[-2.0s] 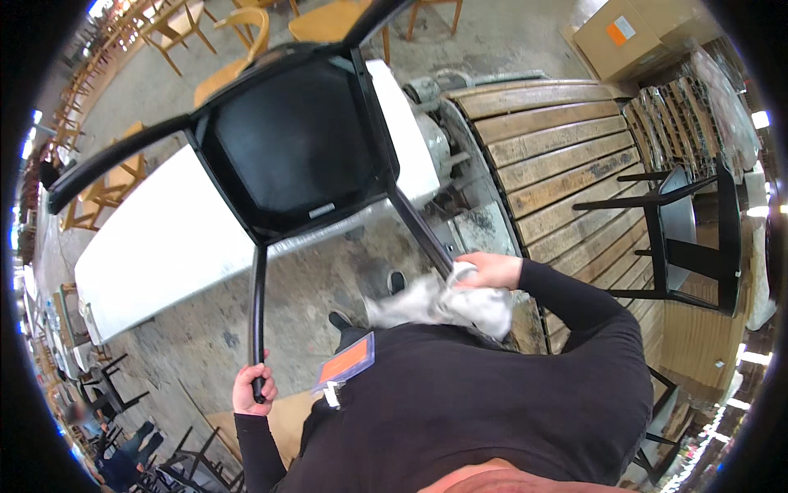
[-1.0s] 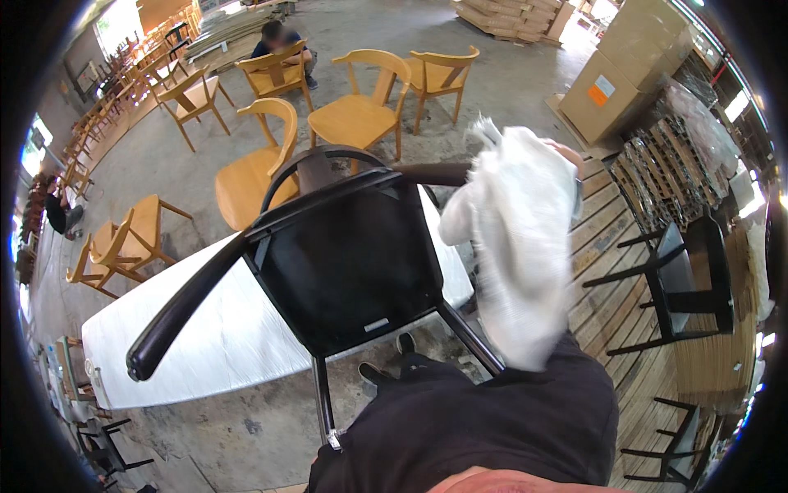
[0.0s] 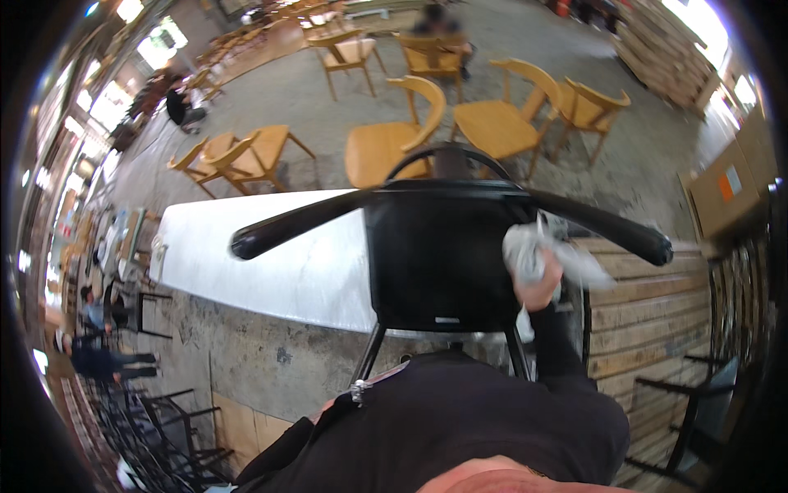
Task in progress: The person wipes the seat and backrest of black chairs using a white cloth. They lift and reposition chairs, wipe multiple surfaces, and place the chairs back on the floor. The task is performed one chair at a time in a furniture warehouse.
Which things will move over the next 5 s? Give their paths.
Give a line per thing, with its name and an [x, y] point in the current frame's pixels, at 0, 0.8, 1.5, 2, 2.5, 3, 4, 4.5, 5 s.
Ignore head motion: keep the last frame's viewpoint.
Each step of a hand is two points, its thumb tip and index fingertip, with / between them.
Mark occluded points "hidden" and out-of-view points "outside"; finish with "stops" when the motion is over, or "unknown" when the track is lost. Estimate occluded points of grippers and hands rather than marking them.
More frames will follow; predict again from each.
black wooden chair: [446, 256] [456, 242] [456, 251] [425, 250] [422, 250] [422, 250] [486, 239] [488, 255] [475, 265]
white cloth: [539, 255] [288, 258] [282, 273] [469, 204] [457, 195] [437, 194] [497, 188] [545, 175] [512, 315]
left hand: [359, 403]/[354, 399] [367, 400]/[362, 399] [359, 406]/[352, 399] [302, 223]/[292, 207] [309, 220]/[291, 221] [299, 218]/[284, 219] [267, 214]/[265, 221] [259, 207]/[258, 211] [261, 204]/[261, 207]
right hand: [516, 252]/[522, 241] [285, 252]/[275, 223] [327, 223]/[310, 201] [450, 182]/[459, 175] [465, 189]/[481, 184] [451, 184]/[459, 189] [497, 189]/[492, 186] [558, 187]/[550, 177] [517, 276]/[518, 284]

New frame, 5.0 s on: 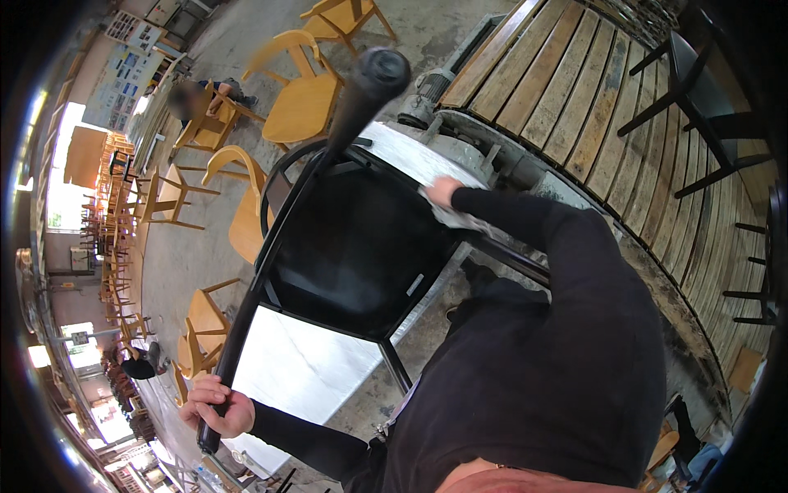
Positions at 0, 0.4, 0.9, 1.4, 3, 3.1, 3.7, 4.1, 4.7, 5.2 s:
black wooden chair: [357, 249] [369, 238] [359, 245] [364, 236] [355, 256] [355, 256] [352, 258] [349, 255] [363, 261] [359, 268]
white cloth: [456, 216] [367, 145] [349, 154] [404, 177] [421, 349] [419, 350] [412, 297] [448, 236] [276, 284] [259, 287]
left hand: [197, 406]/[202, 405] [189, 409]/[199, 411] [179, 414]/[186, 411] [185, 414]/[191, 411] [377, 388]/[359, 381] [400, 399]/[389, 392] [437, 409]/[433, 406] [438, 404]/[435, 403] [438, 402]/[437, 393] [434, 404]/[438, 398]
right hand: [420, 190]/[431, 191] [371, 169]/[362, 152] [337, 144]/[331, 141] [400, 153]/[399, 159] [429, 329]/[431, 321] [426, 326]/[432, 320] [409, 284]/[406, 278] [439, 235]/[438, 233] [316, 321]/[309, 305] [297, 304]/[292, 292]

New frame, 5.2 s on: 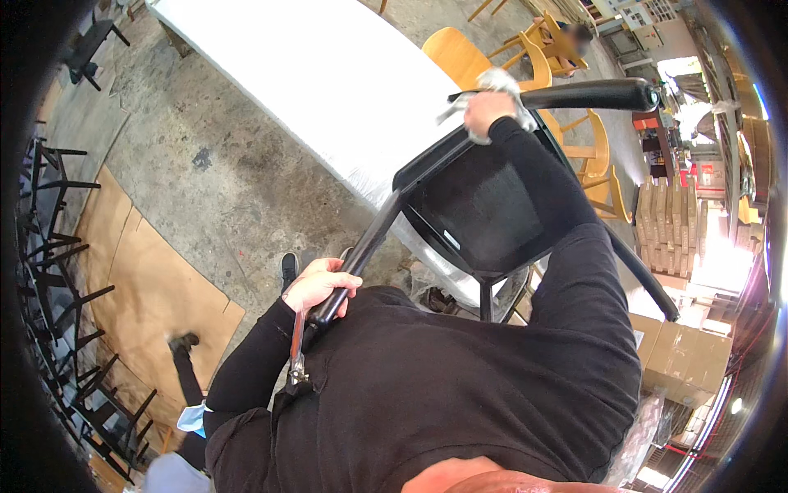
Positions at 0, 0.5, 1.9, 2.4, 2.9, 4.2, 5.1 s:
black wooden chair: [483, 197] [514, 192] [537, 206] [530, 202] [528, 204] [536, 207] [525, 202]
white cloth: [499, 92] [426, 178] [493, 184] [479, 150] [455, 209] [527, 194] [444, 193]
left hand: [358, 281]/[352, 279] [343, 281]/[343, 277] [651, 82]/[645, 89] [649, 83]/[642, 91] [651, 85]/[645, 92] [648, 80]/[642, 88] [649, 74]/[648, 85]
right hand: [465, 120]/[472, 118] [468, 162]/[461, 164] [483, 139]/[499, 130] [491, 142]/[508, 135] [435, 199]/[433, 188] [538, 194]/[545, 212] [429, 199]/[431, 183]

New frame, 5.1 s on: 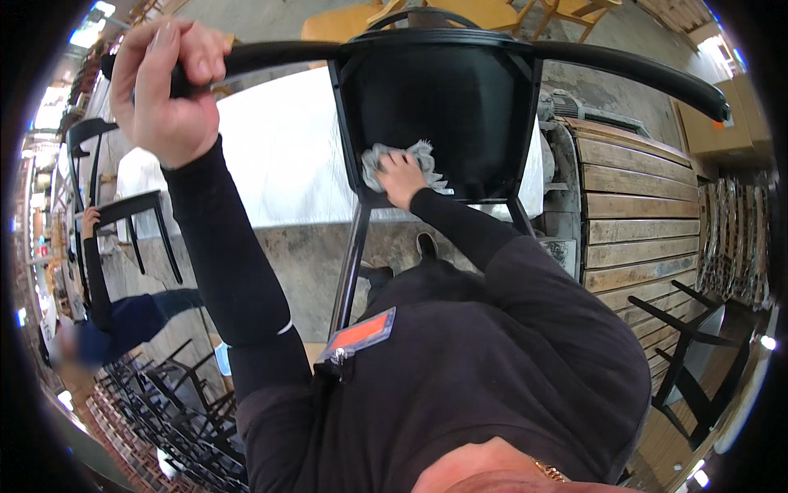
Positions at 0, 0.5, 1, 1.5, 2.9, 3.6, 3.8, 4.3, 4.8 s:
black wooden chair: [437, 117] [380, 138] [336, 162] [330, 162] [432, 136] [448, 137] [455, 127] [442, 124] [447, 117]
white cloth: [396, 163] [408, 176] [463, 180] [462, 182] [481, 161] [465, 167] [403, 170] [410, 182] [410, 181]
left hand: [158, 41]/[183, 26] [169, 19]/[189, 21] [189, 7]/[197, 17] [182, 7]/[196, 19] [166, 40]/[188, 25] [163, 43]/[182, 34] [155, 48]/[178, 36] stops
right hand: [389, 181]/[379, 168] [397, 198]/[400, 178] [468, 191]/[478, 184] [465, 191]/[469, 186] [492, 140]/[496, 135] [454, 189]/[460, 186] [393, 194]/[399, 186] [416, 200]/[423, 194] [416, 193]/[423, 192]

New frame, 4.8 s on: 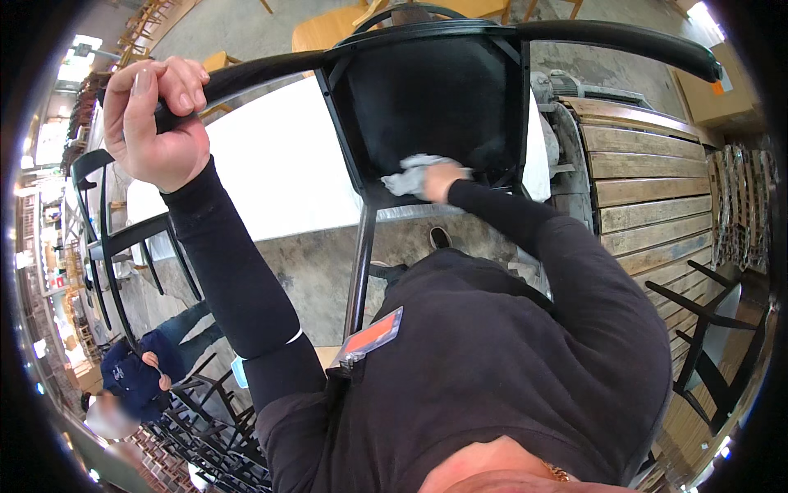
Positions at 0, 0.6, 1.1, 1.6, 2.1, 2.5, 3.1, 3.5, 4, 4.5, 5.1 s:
black wooden chair: [427, 108] [441, 111] [426, 112] [434, 105] [445, 96] [436, 89] [442, 88] [423, 99] [364, 136] [386, 140] [389, 132]
white cloth: [414, 176] [374, 158] [372, 165] [366, 147] [395, 90] [481, 104] [433, 142] [460, 58] [409, 158] [394, 166] [417, 176]
left hand: [139, 82]/[160, 69] [133, 86]/[157, 72] [131, 88]/[158, 73] [136, 84]/[162, 71] [137, 87]/[159, 76] [144, 86]/[165, 73] [142, 85]/[165, 70] [144, 80]/[166, 66] [154, 70]/[173, 59] [142, 70]/[158, 71] [148, 73]/[167, 59]
right hand: [421, 188]/[428, 186] [359, 164]/[367, 140] [373, 191]/[373, 166] [378, 176]/[376, 158] [393, 129]/[386, 112] [453, 139]/[465, 103] [421, 159]/[420, 139] [438, 72]/[457, 47] [416, 169]/[406, 162] [394, 191]/[391, 181] [407, 186]/[419, 186]

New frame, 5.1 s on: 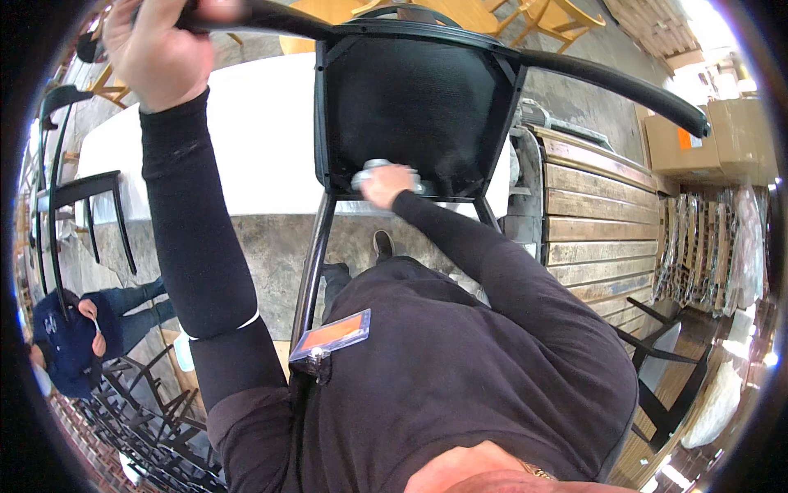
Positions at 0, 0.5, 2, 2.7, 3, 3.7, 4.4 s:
black wooden chair: [416, 113] [427, 105] [441, 120] [424, 129] [429, 109] [402, 113] [387, 154]
white cloth: [382, 175] [394, 178] [446, 100] [341, 152] [342, 251] [341, 183] [296, 216]
right hand: [370, 183]/[381, 185] [377, 197]/[382, 190] [449, 104]/[460, 87] [327, 178]/[314, 169] [332, 226]/[317, 214] [355, 205]/[346, 200] [295, 216]/[295, 199]

